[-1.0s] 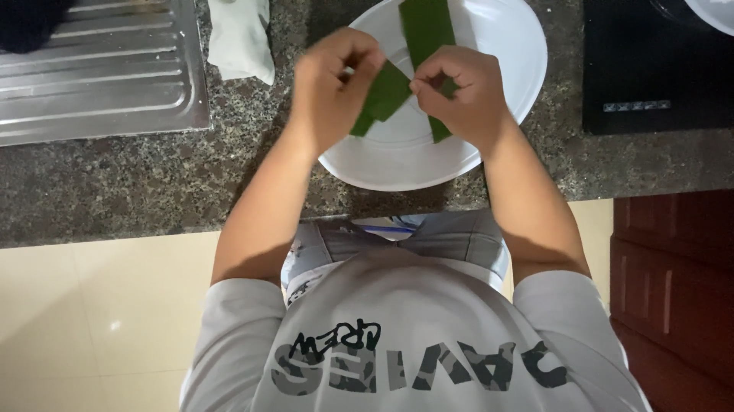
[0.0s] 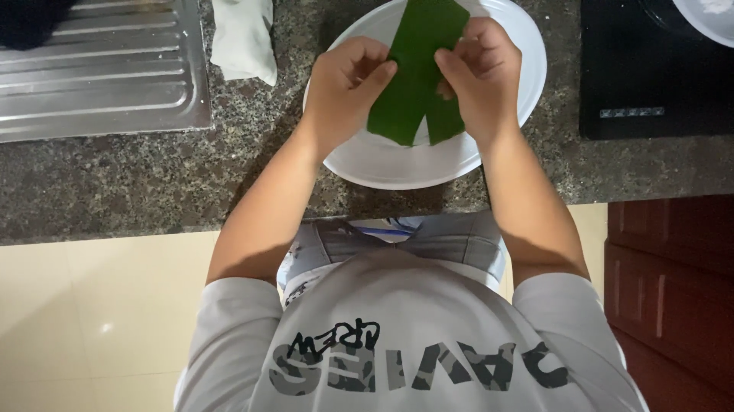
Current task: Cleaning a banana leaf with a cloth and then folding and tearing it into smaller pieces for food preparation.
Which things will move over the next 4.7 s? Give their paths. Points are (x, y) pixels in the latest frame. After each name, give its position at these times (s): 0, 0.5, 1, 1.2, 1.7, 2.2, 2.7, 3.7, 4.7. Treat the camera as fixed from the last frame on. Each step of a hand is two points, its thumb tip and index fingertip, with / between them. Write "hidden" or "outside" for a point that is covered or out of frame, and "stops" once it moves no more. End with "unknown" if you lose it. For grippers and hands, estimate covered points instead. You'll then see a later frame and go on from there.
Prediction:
green banana leaf piece: (415, 69) (411, 69) (400, 83) (401, 84) (400, 100) (384, 87) (407, 98) (395, 96) (399, 84)
left hand: (389, 63)/(391, 73) (386, 58)/(393, 67) (393, 64)/(387, 33) (392, 65)/(395, 71) (399, 71)/(399, 83) (369, 47)/(369, 51) (400, 76)/(399, 51) (390, 64)/(397, 88) (387, 60)/(389, 64)
right hand: (442, 49)/(455, 43) (434, 58)/(458, 40) (418, 73)/(429, 74) (416, 80)/(427, 78) (418, 80)/(421, 90) (431, 74)/(425, 77) (425, 77)/(426, 80) (427, 72)/(429, 80) (423, 77)/(420, 71)

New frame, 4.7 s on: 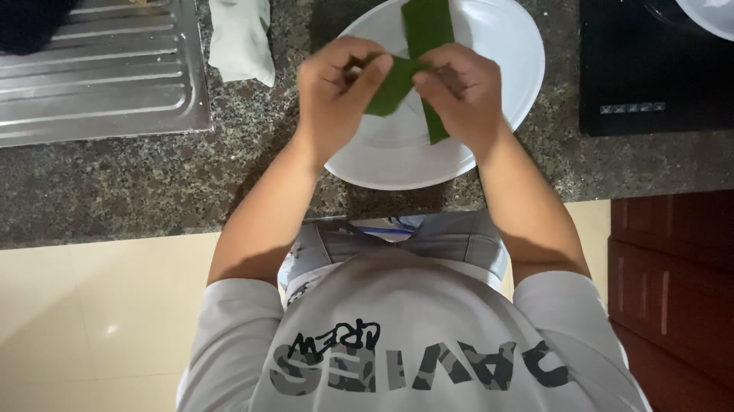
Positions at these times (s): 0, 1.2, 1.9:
green banana leaf piece: (395, 82) (440, 92) (438, 88)
left hand: (381, 59)/(384, 63) (388, 73)/(391, 68) (395, 75)/(405, 48)
right hand: (419, 75)/(415, 69) (456, 49)/(456, 52) (463, 42)/(456, 47)

